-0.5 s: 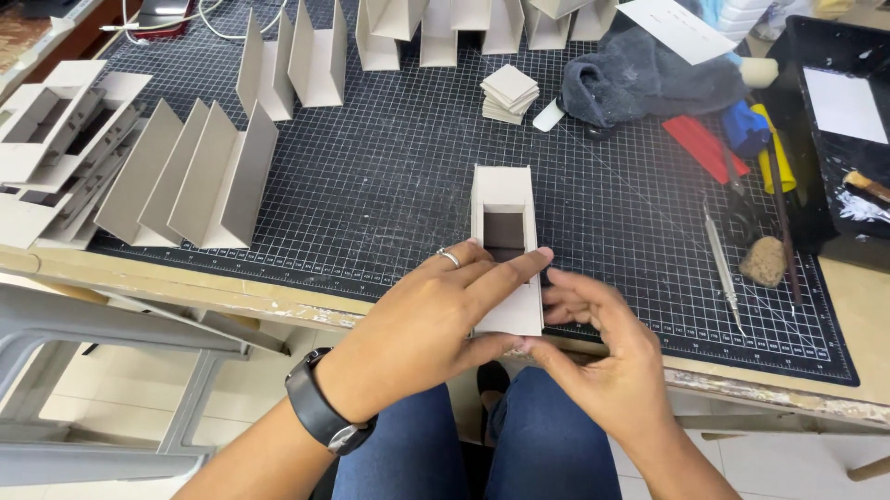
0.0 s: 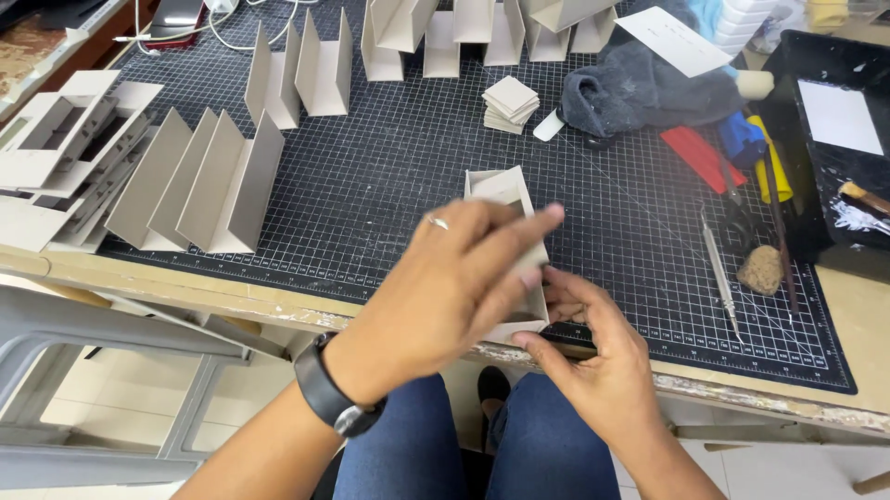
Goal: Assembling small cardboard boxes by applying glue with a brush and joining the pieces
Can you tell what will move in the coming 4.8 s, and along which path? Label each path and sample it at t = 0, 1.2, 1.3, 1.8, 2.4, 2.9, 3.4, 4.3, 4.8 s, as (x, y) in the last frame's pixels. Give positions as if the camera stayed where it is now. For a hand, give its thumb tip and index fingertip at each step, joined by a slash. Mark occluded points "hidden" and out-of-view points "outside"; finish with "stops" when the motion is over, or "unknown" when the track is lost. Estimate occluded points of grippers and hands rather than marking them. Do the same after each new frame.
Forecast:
cardboard insert with dark rectangular window: (512, 225) (384, 215) stops
long open cardboard box: (506, 253) (503, 259) (505, 259) (511, 261) (521, 255) stops
small square cardboard end panel: (515, 331) (503, 341) (504, 351) (525, 368) (621, 334) (559, 339) (538, 328) stops
left hand: (532, 277)/(551, 206) (477, 275)/(543, 259) (479, 275)/(542, 258) (498, 286)/(551, 265) (513, 275)/(569, 251) (501, 268)/(570, 258) (494, 269)/(570, 258) (500, 271)/(570, 257) (496, 286)/(581, 269)
right hand: (517, 340)/(554, 274) (519, 346)/(505, 338) (523, 361)/(506, 351) (548, 390)/(530, 378) (634, 353)/(651, 340) (593, 343)/(588, 328) (572, 323)/(566, 310) (566, 318)/(554, 309) (573, 316)/(558, 307)

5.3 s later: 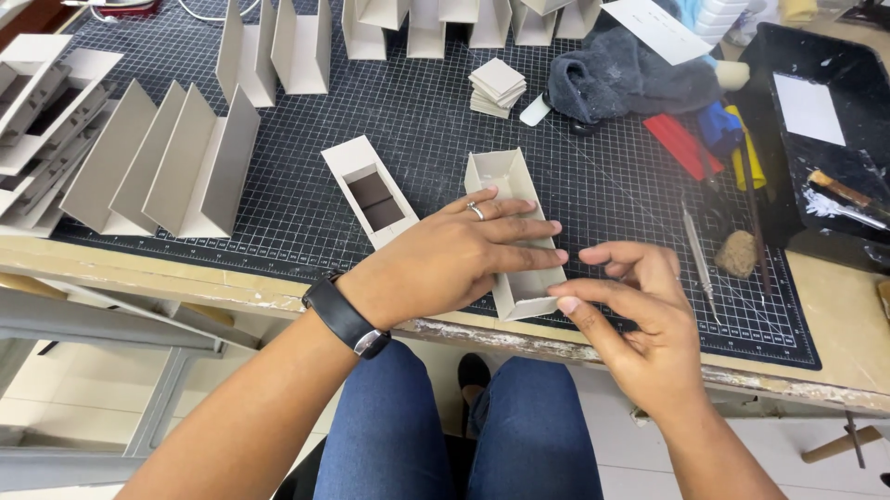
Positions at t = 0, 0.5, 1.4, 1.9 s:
small square cardboard end panel: (533, 307) (532, 308) (538, 308) (585, 311)
right hand: (568, 297)/(555, 287) (567, 299)/(556, 289) (573, 301)/(563, 288) (622, 301)/(614, 293)

